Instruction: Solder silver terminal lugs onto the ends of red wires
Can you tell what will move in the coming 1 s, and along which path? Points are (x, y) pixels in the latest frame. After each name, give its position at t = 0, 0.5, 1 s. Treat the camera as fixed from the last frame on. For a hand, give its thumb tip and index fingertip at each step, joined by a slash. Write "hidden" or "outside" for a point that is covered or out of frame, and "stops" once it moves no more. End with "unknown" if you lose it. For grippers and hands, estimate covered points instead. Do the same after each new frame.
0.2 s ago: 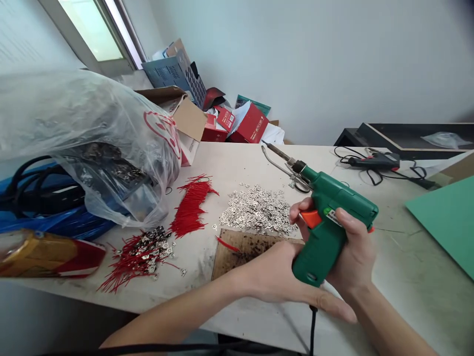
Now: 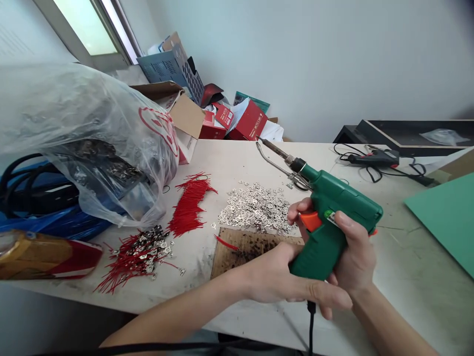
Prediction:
green soldering gun: (332, 216) (319, 214) (360, 256)
left hand: (365, 320)/(333, 299) (343, 321)/(309, 301) outside/(325, 338)
right hand: (334, 210)/(309, 207) (361, 287)/(345, 236) unknown

